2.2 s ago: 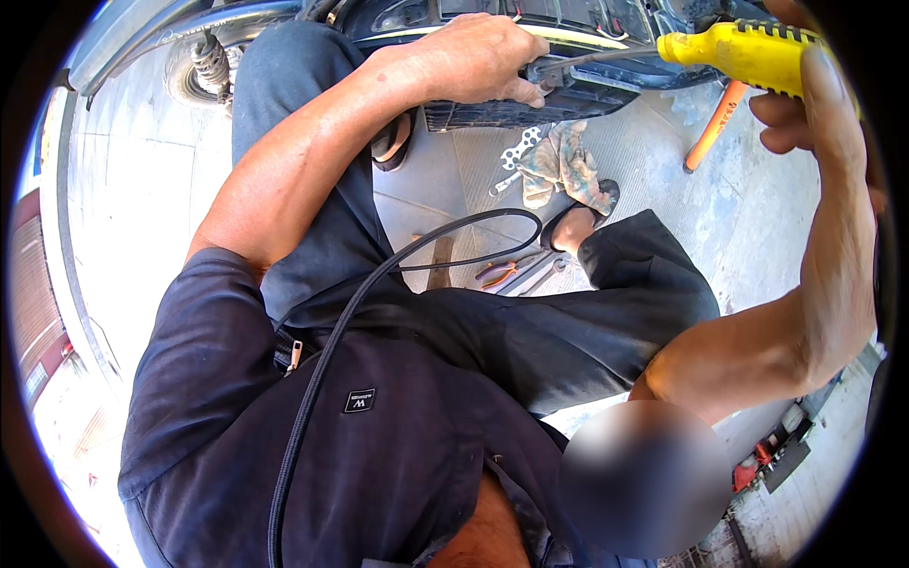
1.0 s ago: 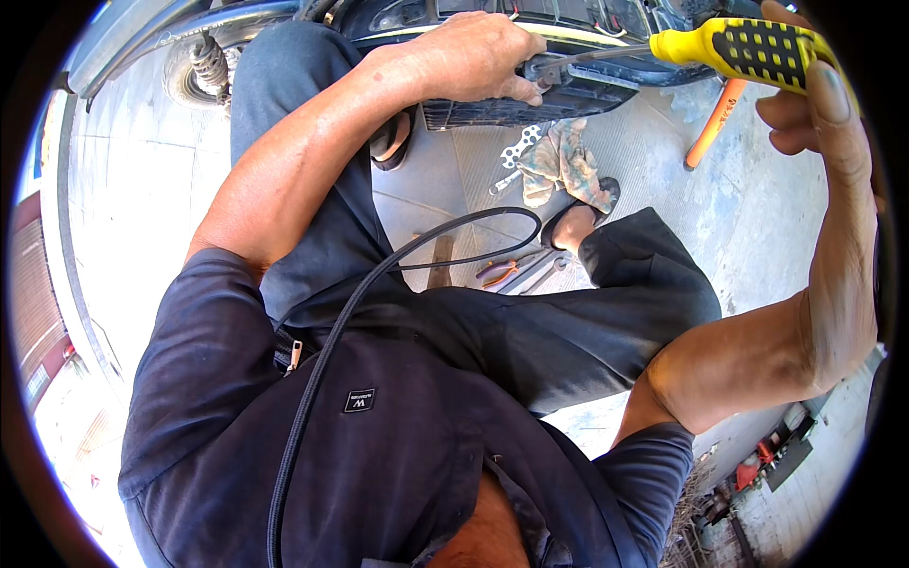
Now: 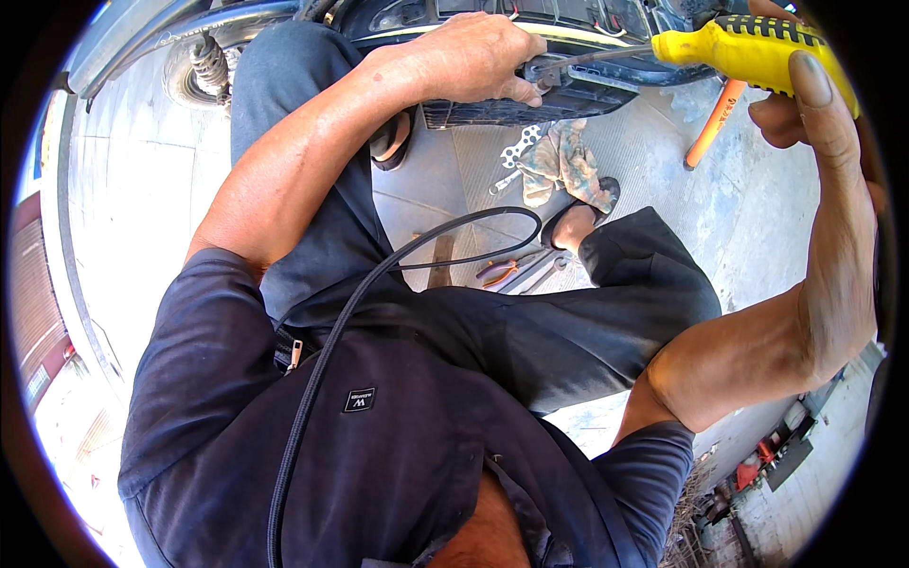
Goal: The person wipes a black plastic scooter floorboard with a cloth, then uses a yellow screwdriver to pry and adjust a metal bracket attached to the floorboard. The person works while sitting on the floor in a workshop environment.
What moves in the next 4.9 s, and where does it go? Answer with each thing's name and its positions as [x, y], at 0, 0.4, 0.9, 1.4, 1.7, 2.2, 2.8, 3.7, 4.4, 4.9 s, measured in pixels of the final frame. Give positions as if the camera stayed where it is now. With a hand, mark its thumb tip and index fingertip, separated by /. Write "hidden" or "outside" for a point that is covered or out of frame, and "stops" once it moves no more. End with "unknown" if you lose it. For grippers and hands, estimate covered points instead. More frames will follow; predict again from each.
yellow and black screwdriver: [714, 45] [711, 32] [713, 33] [705, 22] [707, 26] [711, 27] [712, 36] [707, 33] [707, 23] [713, 25]

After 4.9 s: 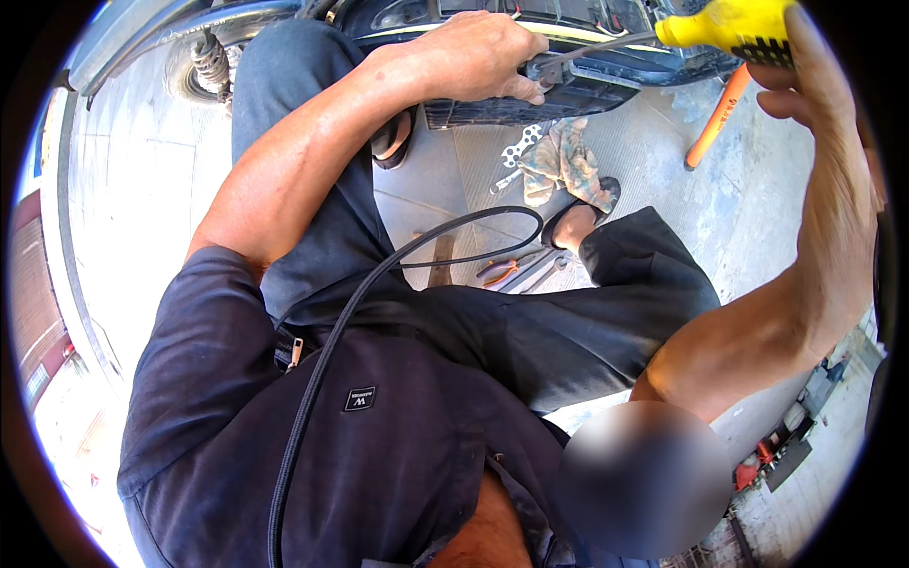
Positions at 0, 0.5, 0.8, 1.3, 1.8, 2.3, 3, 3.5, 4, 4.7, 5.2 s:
yellow and black screwdriver: [714, 24] [711, 34] [715, 29] [708, 33] [705, 19] [701, 28] [770, 179] [747, 221] [594, 139] [494, 101] [482, 87]
left hand: [531, 95]/[529, 57] [529, 97]/[528, 59] [530, 97]/[525, 57] [531, 95]/[524, 57] [529, 96]/[527, 56] [534, 94]/[530, 53] [523, 95]/[520, 51] [524, 109]/[525, 61] [513, 102]/[573, 18] [492, 83]/[506, 51] [476, 74]/[495, 45]

